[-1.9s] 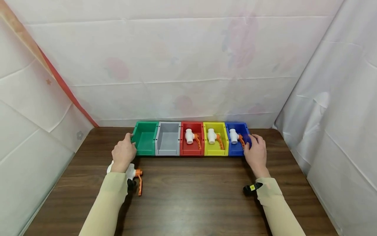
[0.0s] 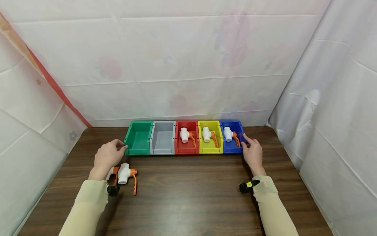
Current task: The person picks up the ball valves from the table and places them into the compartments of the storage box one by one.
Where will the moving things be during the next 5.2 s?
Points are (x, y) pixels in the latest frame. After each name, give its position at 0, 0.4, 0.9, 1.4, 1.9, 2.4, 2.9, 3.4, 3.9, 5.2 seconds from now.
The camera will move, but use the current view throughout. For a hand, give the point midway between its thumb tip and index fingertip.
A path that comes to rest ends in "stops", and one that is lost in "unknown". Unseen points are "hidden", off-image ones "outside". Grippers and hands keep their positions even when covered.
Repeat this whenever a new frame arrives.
white ball valve with orange handle: (126, 174) (126, 174) (126, 174) (127, 174) (127, 174) (127, 174) (129, 167) (132, 156) (134, 145) (151, 131)
left hand: (119, 147) (124, 156) (127, 168) (126, 179) (125, 177) (125, 178) (126, 169) (128, 158) (131, 147) (148, 133)

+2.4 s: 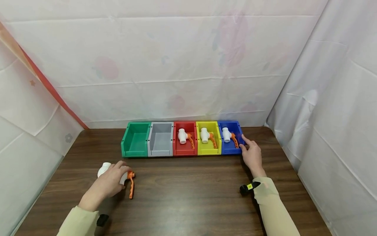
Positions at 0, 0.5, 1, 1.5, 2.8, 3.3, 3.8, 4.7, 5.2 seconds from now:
white ball valve with orange handle: (125, 176) (127, 170) (129, 158) (131, 147) (148, 133) (155, 132) (158, 133) (161, 134) (161, 134)
left hand: (122, 180) (123, 171) (125, 160) (128, 149) (146, 134) (151, 134) (154, 135) (157, 136) (158, 137)

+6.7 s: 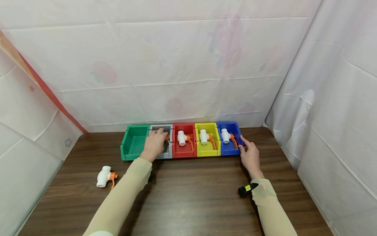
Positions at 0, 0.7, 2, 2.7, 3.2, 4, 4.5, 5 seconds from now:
left hand: (160, 139) (160, 140) (161, 138) (145, 140) (126, 149) (114, 170) (110, 177) (106, 180)

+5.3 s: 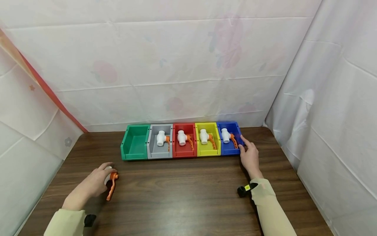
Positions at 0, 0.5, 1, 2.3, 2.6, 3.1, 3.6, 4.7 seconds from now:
white ball valve with orange handle: (108, 176) (107, 177) (107, 176) (104, 158) (108, 152) (111, 143) (120, 139) (132, 134)
left hand: (104, 181) (104, 181) (104, 181) (101, 160) (105, 155) (108, 147) (118, 141) (128, 137)

